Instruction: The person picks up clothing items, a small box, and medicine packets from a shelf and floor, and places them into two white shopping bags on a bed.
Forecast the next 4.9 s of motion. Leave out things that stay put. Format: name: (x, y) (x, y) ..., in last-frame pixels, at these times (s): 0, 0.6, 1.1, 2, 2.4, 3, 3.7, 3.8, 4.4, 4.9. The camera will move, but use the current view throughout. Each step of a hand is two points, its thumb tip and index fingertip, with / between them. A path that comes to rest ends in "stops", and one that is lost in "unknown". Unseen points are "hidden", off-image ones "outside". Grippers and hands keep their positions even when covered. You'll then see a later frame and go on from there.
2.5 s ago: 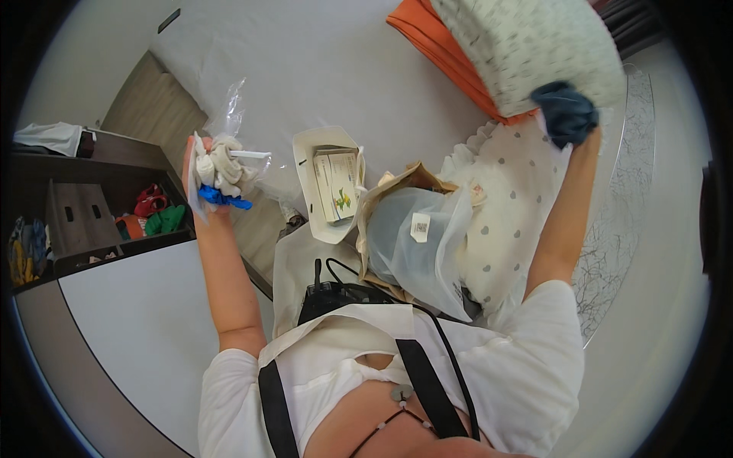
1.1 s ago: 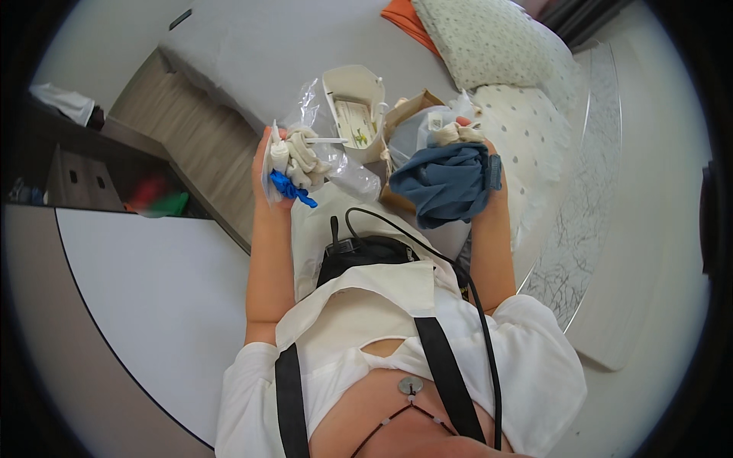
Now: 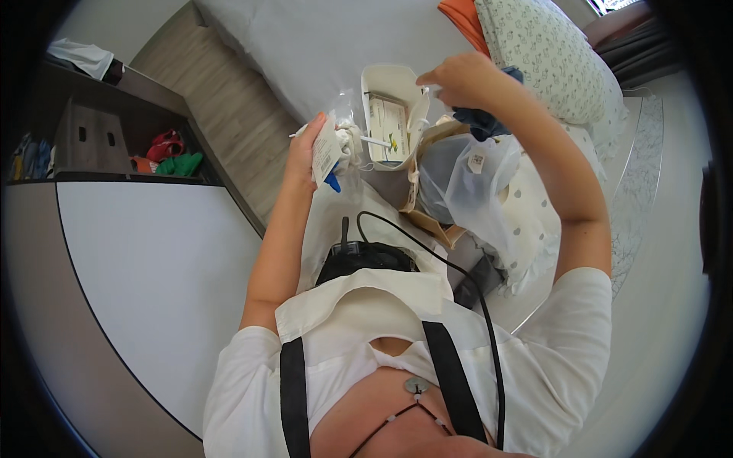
dark blue cloth: (483, 118) (470, 112) (477, 112) (408, 127) (407, 124) (417, 97) (437, 92) (439, 92) (449, 100) (457, 102)
bundle of white and blue items with paper tags: (338, 148) (331, 107) (346, 115) (318, 114) (323, 106) (349, 61) (380, 67) (383, 72) stops
clear plastic wrapper: (348, 128) (339, 108) (346, 95) (348, 110) (351, 99) (334, 53) (357, 85) stops
white paper shopping bag: (393, 117) (410, 68) (445, 61) (448, 52) stops
small beige cloth item: hidden hidden hidden (376, 87) (379, 82) (399, 59) hidden hidden hidden hidden
left hand: (320, 115)/(335, 124) (310, 80)/(324, 91) (324, 89)/(338, 97) (298, 100)/(313, 91) (298, 92)/(316, 85) (328, 46)/(340, 48) (356, 48)/(348, 54) (357, 46)/(352, 54) (359, 66)/(353, 57) (358, 46)/(366, 53)
right hand: (443, 91)/(426, 82) (458, 74)/(460, 74) (476, 73)/(475, 69) (397, 78)/(387, 67) (401, 70)/(389, 69) (415, 49)/(408, 54) (434, 61)/(429, 66) (439, 60)/(433, 64) (457, 63)/(449, 65) (469, 65)/(460, 65)

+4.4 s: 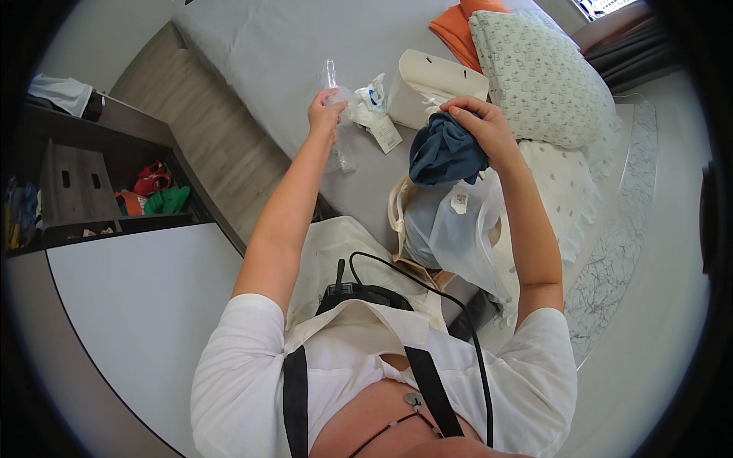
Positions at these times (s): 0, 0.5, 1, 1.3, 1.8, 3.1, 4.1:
dark blue cloth: (444, 151) (452, 154) (462, 160) (460, 161) (442, 228) (480, 295) (444, 202)
left hand: (344, 102)/(337, 92) (342, 82)/(351, 88) (368, 88)/(370, 80) (422, 154)/(417, 125) (420, 196)/(427, 169) (391, 235)/(396, 224) (399, 146)/(409, 146)
right hand: (453, 109)/(444, 110) (466, 112)/(456, 111) (486, 116)/(471, 115) (504, 120)/(484, 110) (449, 261)/(476, 171) (497, 302)/(508, 280) (471, 227)/(492, 184)

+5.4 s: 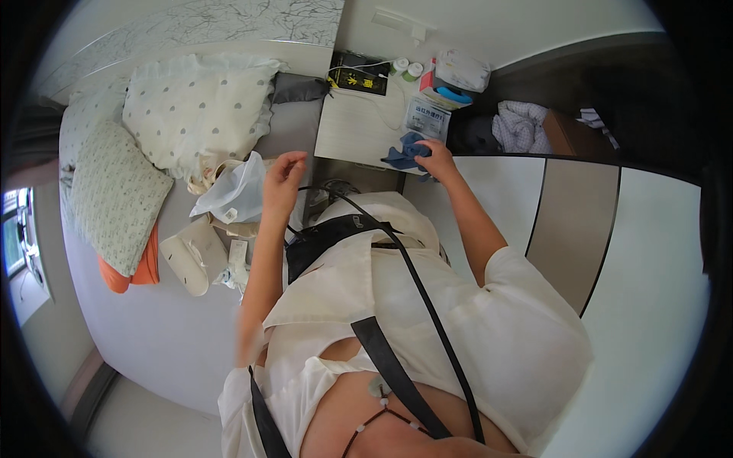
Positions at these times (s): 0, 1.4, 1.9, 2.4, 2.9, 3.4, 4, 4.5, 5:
frosted plastic bag with gray garment: (235, 191) (237, 194) (249, 215) (254, 224) (237, 228) (196, 139) (221, 108) (277, 140) (279, 145)
beige tote bag: (218, 189) (218, 189) (218, 189) (218, 189) (218, 189) (218, 189) (248, 190) (247, 190) (242, 188)
left hand: (301, 165)/(304, 157) (246, 239)/(241, 235) (262, 232)/(258, 226) (268, 239)/(265, 235) (235, 253)/(227, 246) (231, 241)/(226, 238) (274, 215)/(260, 223) (280, 207)/(262, 217) (277, 212)/(261, 209)
right hand: (414, 160)/(416, 145) (208, 195)/(211, 191) (251, 220)/(250, 219) (266, 184)/(262, 196) (241, 197)/(208, 211) (180, 113)/(172, 122) (208, 61)/(206, 62) (228, 159)/(219, 168) (272, 130)/(254, 145)

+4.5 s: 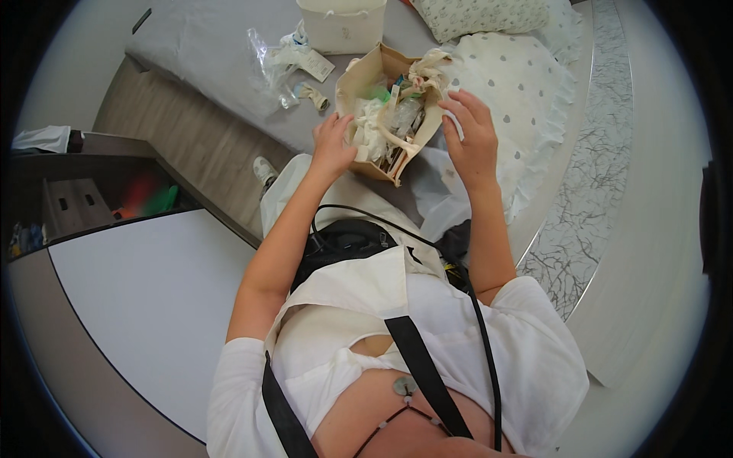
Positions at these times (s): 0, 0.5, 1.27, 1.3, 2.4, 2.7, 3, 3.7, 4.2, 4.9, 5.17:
frosted plastic bag with gray garment: (442, 192) (433, 189) (467, 187) stops
beige tote bag: (387, 114) (392, 111) (367, 97) (367, 96) (332, 92) (351, 116) (360, 134) (365, 131) (358, 133) (358, 120) (361, 137)
left hand: (349, 145)/(348, 117) (344, 138)/(359, 121) (348, 156)/(354, 145) (345, 159)/(351, 149) (279, 119)/(285, 111) (301, 153)/(308, 146) (305, 168)/(316, 162) (334, 140)/(334, 135) (334, 184)/(331, 172) (319, 154)/(321, 149) (321, 176)/(333, 170)
right hand: (453, 119)/(451, 103) (445, 183)/(439, 153) (426, 116)/(417, 107) (423, 115)/(416, 109) (393, 99)/(394, 98) (400, 160)/(403, 160) (392, 190)/(395, 186) (398, 156)/(408, 147) (417, 187)/(400, 176) (398, 155)/(393, 137) (399, 196)/(394, 183)

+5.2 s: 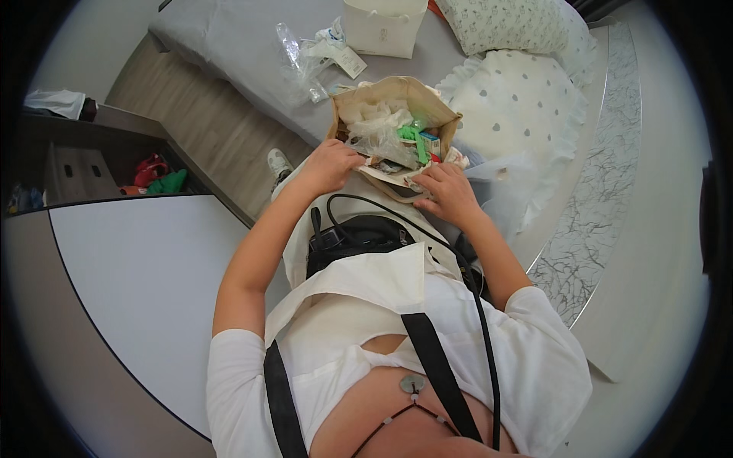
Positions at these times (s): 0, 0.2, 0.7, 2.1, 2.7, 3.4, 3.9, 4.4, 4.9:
clear plastic bag of medicine packets: (384, 142) (384, 142) (378, 150) (427, 134) (416, 127) (399, 125) (404, 129) (413, 136) (385, 127)
left hand: (347, 168)/(360, 163) (350, 173)/(362, 166) (345, 165)/(357, 157) (374, 114)/(381, 118) (373, 140)/(372, 110) (377, 140)/(371, 112) (380, 135)/(370, 113) (400, 143)/(382, 115) (336, 115)/(345, 104)
right hand: (423, 193)/(421, 180) (425, 178)/(427, 172) (389, 162)/(386, 156) (455, 114)/(450, 112) (460, 110)/(453, 97) (406, 138)/(404, 96) (428, 112)/(428, 81) (417, 100)/(402, 100) (421, 85)/(415, 75)

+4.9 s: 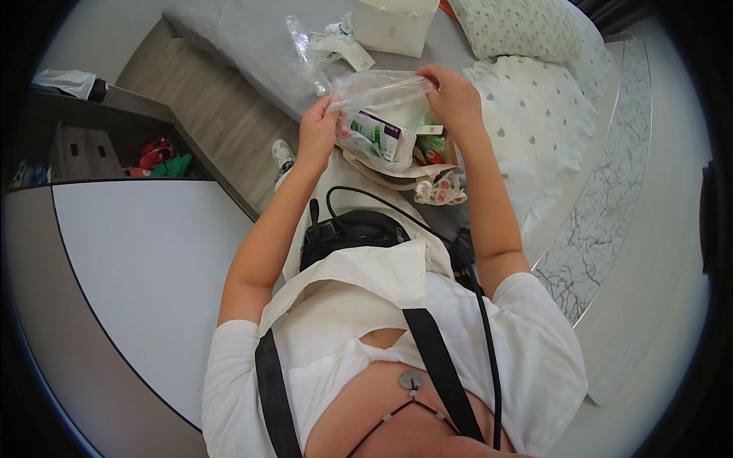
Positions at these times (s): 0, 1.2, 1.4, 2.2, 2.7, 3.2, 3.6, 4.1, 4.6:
clear plastic bag of medicine packets: (380, 124) (370, 125) (364, 118) (301, 180) (307, 181) (309, 177) (321, 170) (286, 153) hidden
orange and white medicine box: hidden hidden hidden hidden (364, 141) (382, 109) (408, 98) (342, 110) (333, 121)
left hand: (339, 109)/(348, 99) (325, 107)/(331, 105) (297, 100)/(304, 98) (249, 206)/(243, 177) (281, 206)/(270, 167) (280, 193)/(281, 158) (295, 162)/(303, 141) (334, 148)/(335, 140) (327, 150)/(328, 152)
right hand: (426, 85)/(421, 74) (404, 147)/(410, 140) (416, 113)/(412, 110) (350, 158)/(336, 145) (385, 145)/(380, 125) (399, 108)/(401, 101) (435, 92)/(432, 89) (365, 112)/(364, 85) (361, 144)/(355, 133)

